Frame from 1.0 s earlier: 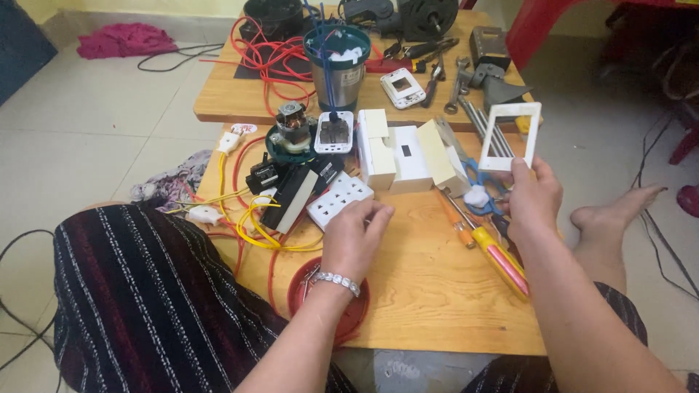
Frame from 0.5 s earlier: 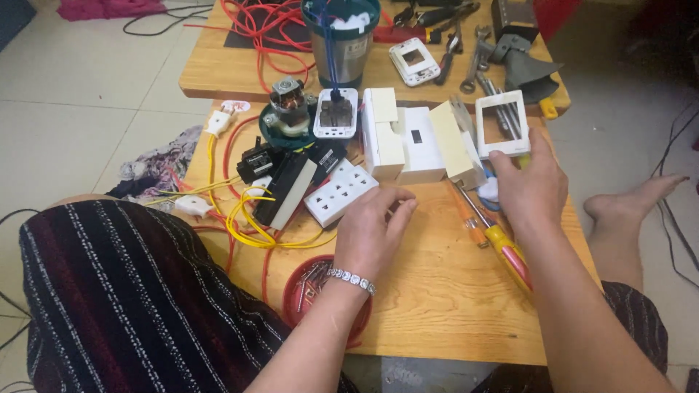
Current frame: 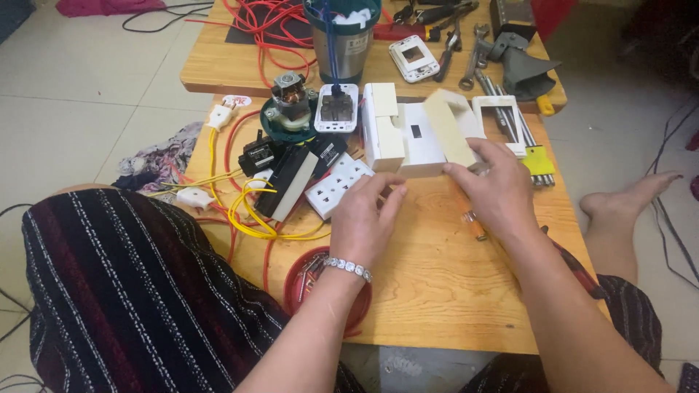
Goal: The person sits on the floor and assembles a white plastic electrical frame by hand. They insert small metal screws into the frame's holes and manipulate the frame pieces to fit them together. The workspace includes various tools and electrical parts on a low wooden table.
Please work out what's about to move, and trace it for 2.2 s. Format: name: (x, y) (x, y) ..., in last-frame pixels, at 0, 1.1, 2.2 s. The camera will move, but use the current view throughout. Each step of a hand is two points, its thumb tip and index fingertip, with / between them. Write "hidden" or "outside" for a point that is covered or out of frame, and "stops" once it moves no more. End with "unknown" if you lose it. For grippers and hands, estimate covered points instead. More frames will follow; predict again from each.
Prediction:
cream plastic electrical mounting box: (453, 131) (431, 234) (429, 231)
small white plastic packet: hidden (483, 221) (459, 225)
left hand: (402, 191)/(401, 182) (430, 259)/(396, 192) (426, 256)/(394, 199)
right hand: (451, 169)/(466, 146) (478, 238)/(484, 199) (461, 232)/(463, 219)

